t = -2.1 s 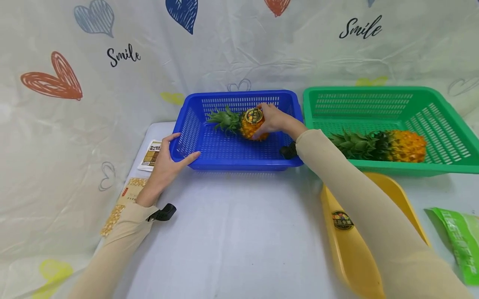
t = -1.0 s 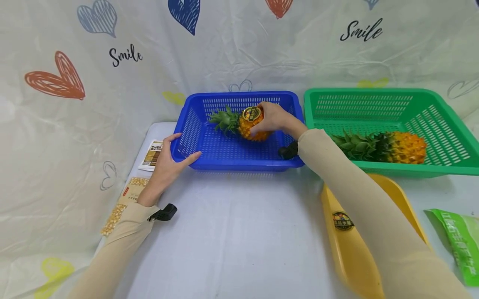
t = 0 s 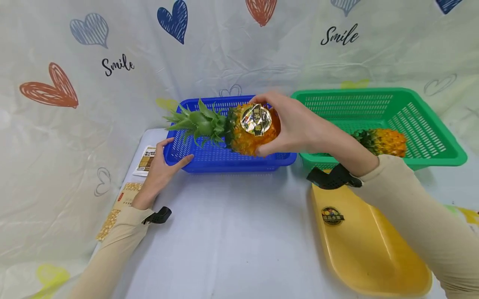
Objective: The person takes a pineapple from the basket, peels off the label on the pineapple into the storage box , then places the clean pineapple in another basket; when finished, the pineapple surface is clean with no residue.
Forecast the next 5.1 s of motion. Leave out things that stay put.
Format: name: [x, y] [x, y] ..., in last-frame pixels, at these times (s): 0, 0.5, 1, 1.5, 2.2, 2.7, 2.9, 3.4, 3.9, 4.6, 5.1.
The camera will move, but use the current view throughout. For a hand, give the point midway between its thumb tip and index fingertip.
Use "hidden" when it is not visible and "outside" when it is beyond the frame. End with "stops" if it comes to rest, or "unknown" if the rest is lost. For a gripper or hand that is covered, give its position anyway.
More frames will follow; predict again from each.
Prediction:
pineapple: [237, 130] [247, 179] [255, 208] [257, 203] stops
round black and gold label sticker: [256, 120] [265, 170] [270, 198] [270, 194] [270, 194] [270, 193] [269, 193] [270, 193] [270, 194] [267, 192] [266, 194]
left hand: [186, 147] [185, 147] [187, 146] [186, 146] [186, 146] [185, 146] [184, 146] [215, 166] [253, 202] stops
right hand: [259, 127] [267, 178] [274, 205] [277, 203] [273, 203] [273, 202] [274, 202] [273, 201] [272, 202] [271, 192] [267, 189]

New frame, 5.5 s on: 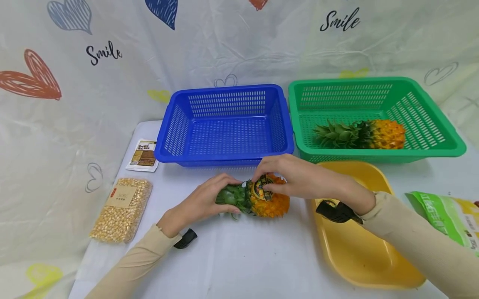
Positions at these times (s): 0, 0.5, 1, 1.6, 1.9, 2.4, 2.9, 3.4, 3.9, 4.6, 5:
round black and gold label sticker: [263, 189] [263, 189] [268, 189] [310, 181] [341, 185] [351, 192] [352, 196] [351, 197] [350, 197] [349, 199] [345, 198]
right hand: [265, 188] [266, 188] [269, 190] [320, 179] [352, 181] [357, 186] [362, 188] [361, 188] [360, 188] [356, 200] [354, 205]

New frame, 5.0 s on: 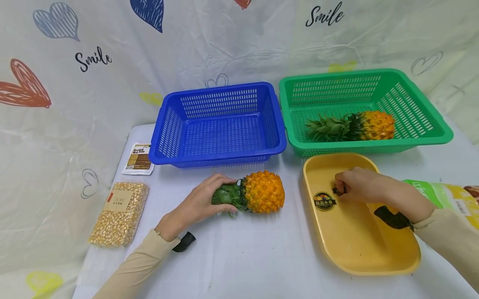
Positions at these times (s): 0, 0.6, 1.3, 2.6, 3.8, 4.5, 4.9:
pineapple: [249, 194] [250, 196] [251, 205] [251, 205] hidden [378, 92] [373, 80]
right hand: [348, 197] [319, 195] [265, 202] [263, 209] unknown

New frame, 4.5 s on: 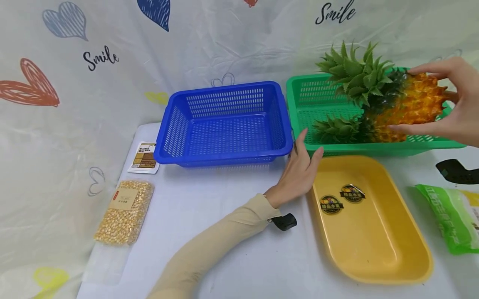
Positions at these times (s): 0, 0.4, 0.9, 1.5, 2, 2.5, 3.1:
pineapple: [391, 93] [385, 80] [370, 91] [363, 97] [358, 99] [359, 101] [361, 103]
right hand: [411, 94] [400, 81] [393, 94] [380, 101] [377, 97] [378, 101] unknown

